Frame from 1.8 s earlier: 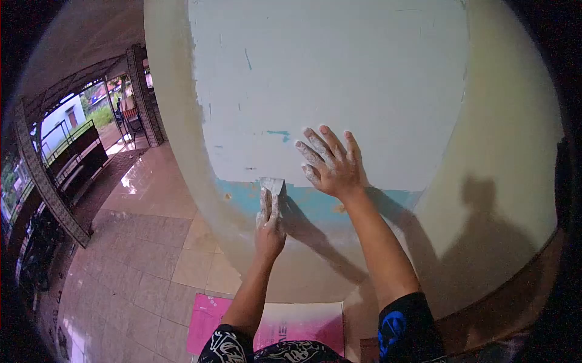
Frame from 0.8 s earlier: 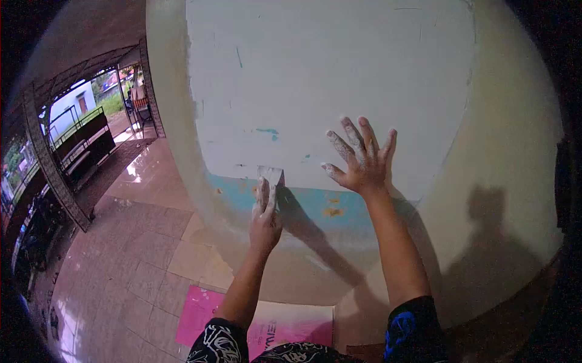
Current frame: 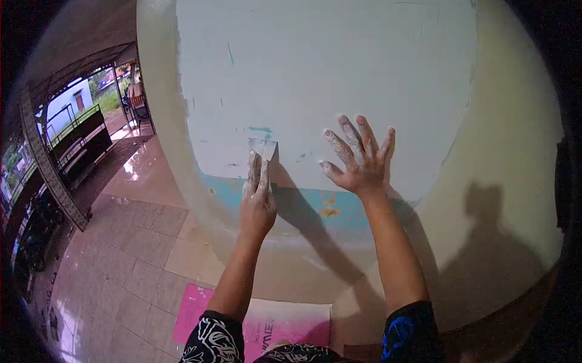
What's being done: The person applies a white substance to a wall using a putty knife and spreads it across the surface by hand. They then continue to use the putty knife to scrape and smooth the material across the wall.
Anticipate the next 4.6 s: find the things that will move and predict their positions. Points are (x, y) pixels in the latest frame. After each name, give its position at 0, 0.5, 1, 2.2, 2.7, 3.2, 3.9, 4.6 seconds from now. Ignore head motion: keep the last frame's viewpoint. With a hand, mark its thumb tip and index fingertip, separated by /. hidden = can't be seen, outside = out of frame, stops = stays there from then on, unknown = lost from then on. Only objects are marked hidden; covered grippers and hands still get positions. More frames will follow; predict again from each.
metal putty knife: (262, 152) (256, 150) (253, 163) (273, 154) (269, 147) (258, 159) (261, 183) (253, 165)
left hand: (266, 188)/(264, 159) (257, 190)/(259, 158) (254, 198)/(254, 169) (273, 192)/(275, 161) (268, 187)/(272, 154) (261, 197)/(260, 166) (263, 211)/(261, 184) (256, 196)/(257, 169)

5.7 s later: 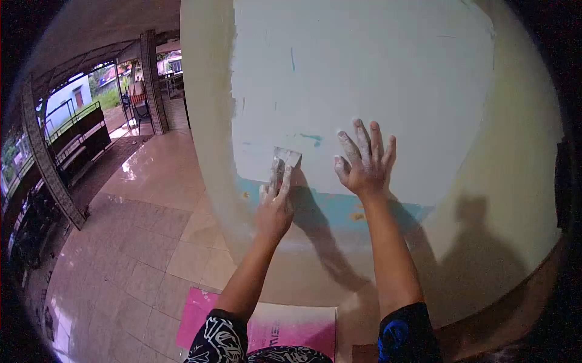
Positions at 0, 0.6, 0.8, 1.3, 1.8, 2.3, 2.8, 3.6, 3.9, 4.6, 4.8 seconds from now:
metal putty knife: (286, 160) (266, 175) (262, 168) (247, 154) (242, 157) (253, 168) (272, 175) (287, 176) (291, 170) (302, 157) (307, 168)
left hand: (281, 197)/(289, 165) (262, 207)/(270, 179) (260, 199)/(264, 171) (250, 187)/(251, 158) (245, 189)/(244, 161) (255, 198)/(256, 170) (271, 205)/(274, 178) (284, 207)/(290, 179) (287, 203)/(293, 172) (302, 194)/(305, 162) (307, 201)/(310, 172)
right hand: (341, 156)/(341, 132) (340, 155)/(341, 132) (340, 154)/(340, 132) (340, 155)/(341, 132) (340, 155)/(342, 132) (341, 154)/(342, 131) (341, 153)/(343, 132) (340, 153)/(342, 132) (338, 151)/(340, 131) (371, 150)/(369, 127) (372, 153)/(373, 130)

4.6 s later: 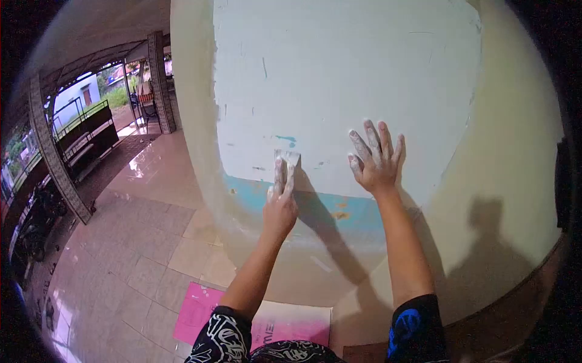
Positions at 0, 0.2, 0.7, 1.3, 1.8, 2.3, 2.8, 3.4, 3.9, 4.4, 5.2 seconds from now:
metal putty knife: (286, 162) (292, 172) (299, 157) (301, 172) (292, 185) (285, 181) (277, 177) (268, 181) (265, 185) (259, 185) (238, 176)
left hand: (286, 197)/(289, 166) (292, 203)/(294, 175) (296, 191)/(301, 162) (297, 204)/(303, 174) (290, 211)/(295, 186) (282, 211)/(287, 184) (276, 207)/(279, 181) (266, 209)/(271, 184) (265, 211)/(268, 185) (257, 213)/(260, 186) (239, 201)/(237, 176)
right hand: (353, 155)/(350, 133) (354, 158)/(354, 136) (353, 157)/(353, 137) (353, 156)/(354, 137) (354, 156)/(354, 136) (354, 157)/(354, 138) (355, 155)/(355, 136) (355, 155)/(356, 135) (328, 171)/(325, 151) (301, 156)/(296, 135) (301, 156)/(299, 136)

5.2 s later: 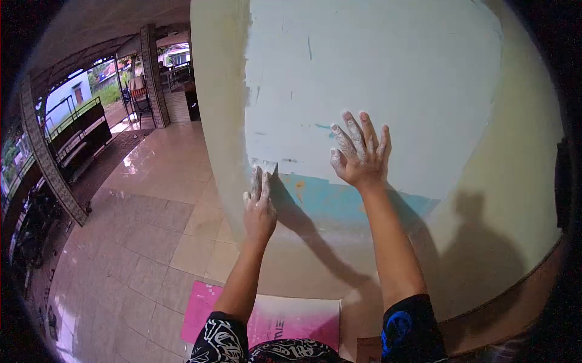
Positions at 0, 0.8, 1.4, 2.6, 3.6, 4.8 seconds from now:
metal putty knife: (264, 170) (260, 169) (257, 171) (274, 168) (295, 175) (315, 173)
left hand: (264, 197)/(265, 171) (260, 197)/(262, 169) (261, 199)/(260, 171) (276, 198)/(278, 169) (294, 204)/(297, 176) (314, 201)/(319, 174)
right hand: (337, 149)/(335, 128) (339, 149)/(337, 127) (340, 148)/(337, 129) (339, 148)/(337, 130) (368, 152)/(362, 130) (370, 151)/(368, 131)

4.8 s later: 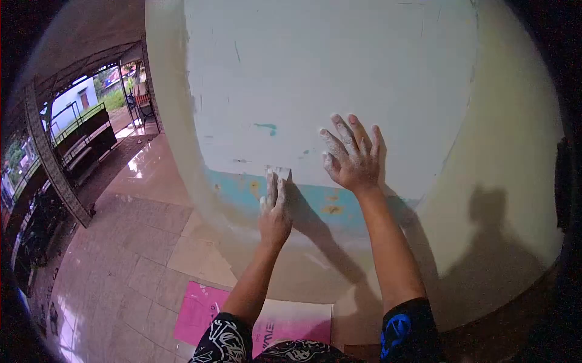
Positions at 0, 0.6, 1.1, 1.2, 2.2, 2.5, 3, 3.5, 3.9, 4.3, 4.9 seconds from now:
metal putty knife: (277, 176) (284, 189) (290, 169) (292, 179) (293, 174) (288, 180) (275, 166) (269, 174) (263, 180) (253, 184) (225, 164)
left hand: (278, 203)/(280, 177) (283, 213)/(286, 186) (288, 199)/(291, 171) (292, 205)/(294, 178) (290, 202)/(293, 175) (285, 206)/(290, 178) (274, 200)/(276, 170) (269, 201)/(270, 173) (260, 204)/(263, 177) (252, 207)/(251, 181) (227, 191)/(224, 164)
right hand: (329, 152)/(323, 132) (330, 151)/(324, 132) (331, 152)/(324, 132) (339, 161)/(334, 141) (353, 174)/(352, 156) (354, 175)/(352, 156) (355, 174)/(352, 155) (310, 150)/(303, 125) (304, 144)/(298, 120) stops

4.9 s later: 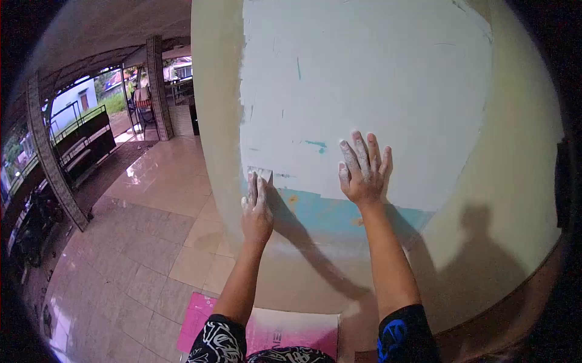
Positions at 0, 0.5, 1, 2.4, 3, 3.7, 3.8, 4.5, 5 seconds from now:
metal putty knife: (259, 178) (255, 183) (256, 157) (366, 192) (436, 192) (435, 191) (433, 193) (437, 188) (430, 202)
left hand: (259, 205)/(259, 179) (257, 209)/(257, 181) (256, 190)/(257, 157) (363, 208)/(356, 182) (376, 191)/(399, 159) (381, 207)/(399, 157) stops
right hand: (344, 164)/(343, 142) (345, 163)/(344, 143) (346, 163)/(344, 143) (367, 220)/(370, 205) (426, 219)/(438, 197) (425, 215)/(433, 196) (423, 219)/(431, 200) (425, 216)/(433, 197) (423, 221)/(428, 205)

